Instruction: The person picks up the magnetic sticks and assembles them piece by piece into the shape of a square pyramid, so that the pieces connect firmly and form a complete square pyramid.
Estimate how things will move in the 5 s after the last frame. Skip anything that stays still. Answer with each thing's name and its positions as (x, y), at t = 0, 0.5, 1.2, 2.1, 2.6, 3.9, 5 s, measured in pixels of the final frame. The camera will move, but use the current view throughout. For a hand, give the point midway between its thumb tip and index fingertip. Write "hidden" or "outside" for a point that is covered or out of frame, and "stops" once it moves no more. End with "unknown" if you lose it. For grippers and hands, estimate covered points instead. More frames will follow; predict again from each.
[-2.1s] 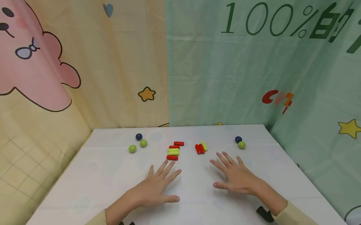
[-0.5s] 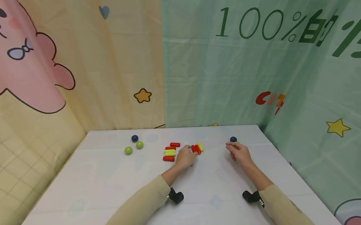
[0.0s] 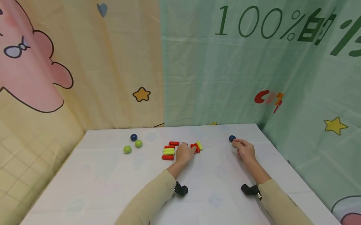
red magnetic stick: (193, 147) (191, 147) (195, 152) (196, 165) (197, 167) (204, 164) (203, 164)
green magnetic ball: (235, 143) (235, 143) (235, 144) (232, 146) (225, 153) (212, 163) (211, 163)
left hand: (190, 148) (191, 149) (193, 155) (194, 168) (195, 170) (201, 167) (201, 166)
right hand: (233, 142) (236, 140) (235, 143) (233, 147) (226, 153) (211, 164) (210, 163)

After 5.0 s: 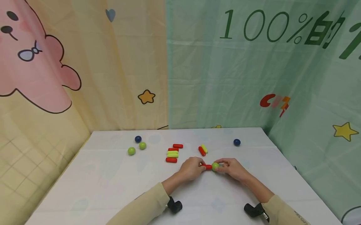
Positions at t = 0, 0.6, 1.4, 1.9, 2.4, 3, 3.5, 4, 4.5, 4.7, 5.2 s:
green magnetic ball: (131, 151) (131, 151) (131, 151) (131, 151) (132, 150) (132, 150) (134, 151) (141, 154) (160, 158) (169, 161) (186, 168)
left hand: (205, 169) (199, 165) (168, 162) (148, 155) (132, 149) (129, 150) (131, 152) (139, 154) (158, 159) (168, 162) (187, 169)

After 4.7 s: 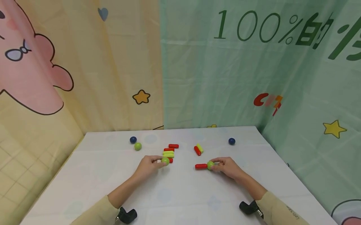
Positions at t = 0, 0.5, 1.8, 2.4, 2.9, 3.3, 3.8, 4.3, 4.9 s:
red magnetic stick: (201, 166) (201, 166) (203, 168) (206, 169) (208, 170) stops
green magnetic ball: (165, 161) (182, 167) (194, 171) (203, 177) (210, 179) stops
left hand: (163, 162) (183, 169) (194, 172) (203, 181) (210, 184) (208, 183) (196, 158) (196, 152) (194, 153)

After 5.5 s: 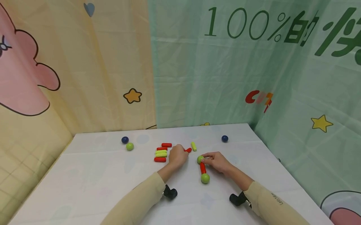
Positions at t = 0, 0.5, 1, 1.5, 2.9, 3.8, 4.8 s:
red magnetic stick: (188, 151) (190, 160) (193, 161) stops
green magnetic ball: (130, 146) (130, 146) (130, 146) (130, 146) (130, 146) (130, 146) (137, 147)
left hand: (184, 154) (186, 163) (189, 164) (190, 163) (137, 146) (127, 147) (135, 148)

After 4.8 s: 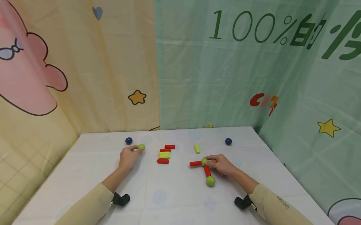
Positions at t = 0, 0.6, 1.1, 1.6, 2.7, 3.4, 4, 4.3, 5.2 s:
red magnetic stick: (208, 171) (208, 171) (208, 171) (208, 171) (208, 173) (208, 179) stops
green magnetic ball: (204, 162) (204, 162) (205, 162) (205, 162) (205, 163) (214, 173) (216, 177) stops
green magnetic ball: (210, 181) (210, 181) (210, 181) (210, 181) (210, 181) (200, 186) (195, 179) stops
red magnetic stick: (196, 164) (196, 164) (196, 164) (196, 164) (196, 164) (207, 166) (213, 168) stops
green magnetic ball: (141, 148) (163, 156) (177, 165) (186, 166) (186, 164) (201, 159) (211, 160) stops
left hand: (139, 149) (160, 157) (176, 166) (185, 167) (207, 187) (199, 189) (196, 182) stops
right hand: (203, 162) (204, 163) (204, 162) (203, 163) (203, 164) (214, 176) (216, 179) (216, 173) (209, 161)

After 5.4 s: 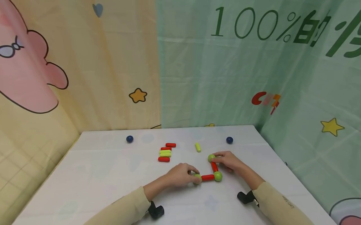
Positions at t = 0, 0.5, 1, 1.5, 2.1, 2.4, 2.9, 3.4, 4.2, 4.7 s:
yellow-green magnetic stick: (198, 147) (198, 147) (198, 147) (198, 148) (199, 150) (200, 152) (201, 156) (204, 160) stops
left hand: (199, 179) (197, 158) (196, 147) (197, 148) (198, 152) (199, 154) (199, 159) (202, 161) (201, 160) (190, 159)

